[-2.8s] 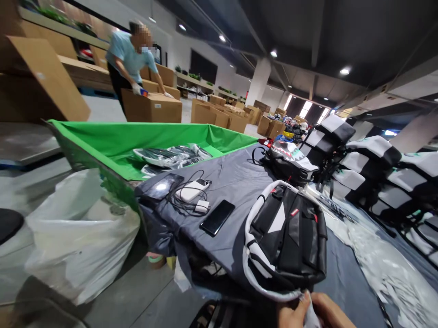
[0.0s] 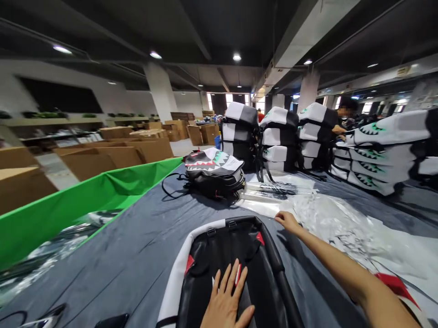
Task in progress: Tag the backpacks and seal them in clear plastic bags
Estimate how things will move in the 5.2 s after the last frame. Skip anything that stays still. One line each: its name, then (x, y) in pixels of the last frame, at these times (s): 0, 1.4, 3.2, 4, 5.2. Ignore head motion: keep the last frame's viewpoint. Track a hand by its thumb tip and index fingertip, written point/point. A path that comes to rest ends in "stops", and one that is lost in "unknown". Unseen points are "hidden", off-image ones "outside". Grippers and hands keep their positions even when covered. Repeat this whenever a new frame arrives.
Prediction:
black and white backpack: (229, 282) (232, 285) (237, 320) (227, 300) (220, 272)
clear plastic bag: hidden (274, 197) hidden (216, 223) hidden
right hand: (275, 218)/(274, 221) (279, 170)/(279, 172) unknown

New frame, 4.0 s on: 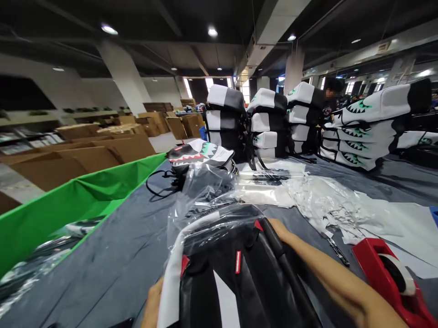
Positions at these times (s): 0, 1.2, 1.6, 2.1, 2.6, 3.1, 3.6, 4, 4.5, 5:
black and white backpack: (233, 282) (222, 262) stops
clear plastic bag: (212, 214) hidden (228, 296) (222, 292) stops

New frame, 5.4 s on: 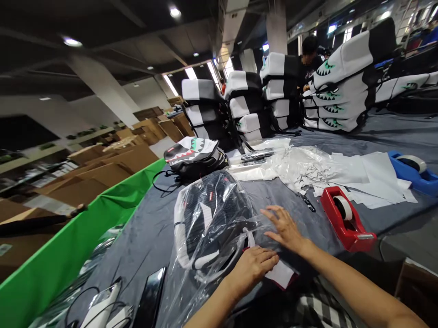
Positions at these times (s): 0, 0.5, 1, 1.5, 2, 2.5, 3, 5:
clear plastic bag: (212, 241) (220, 231) (221, 235) (226, 245) (227, 258) (232, 243) (230, 247) (221, 234)
right hand: (266, 230)/(261, 216) (271, 208)/(265, 208) (288, 235)/(289, 236) (290, 235)/(298, 238) (310, 244)/(315, 241) (279, 238)/(288, 235) (283, 230)/(294, 236) unknown

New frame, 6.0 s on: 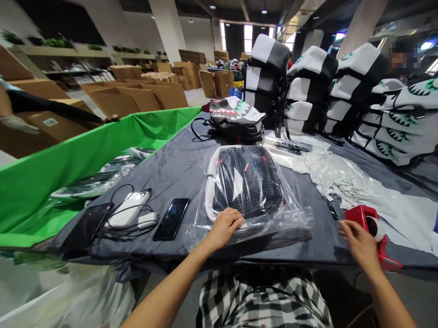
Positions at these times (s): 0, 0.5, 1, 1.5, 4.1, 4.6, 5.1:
clear plastic bag: (248, 199) (241, 196) (241, 199) (246, 195) (248, 198) (248, 196) (239, 194)
strip of clear tape: hidden hidden (396, 273) (270, 234) hidden hidden hidden
left hand: (245, 218)/(240, 230) (247, 221)/(243, 228) (247, 223)/(243, 227) (245, 218)/(242, 230) (223, 215)/(223, 218) stops
right hand: (341, 223)/(341, 224) (395, 249)/(388, 257) (404, 266)/(407, 277) (270, 239)/(278, 243) unknown

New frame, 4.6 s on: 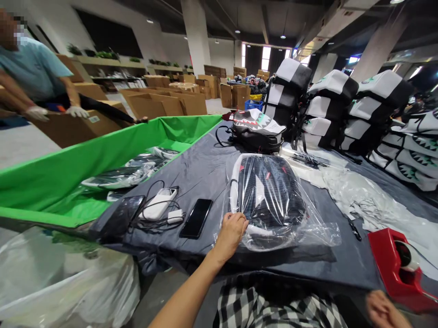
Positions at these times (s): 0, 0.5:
right hand: (363, 285)/(364, 302) (249, 229)/(256, 227)

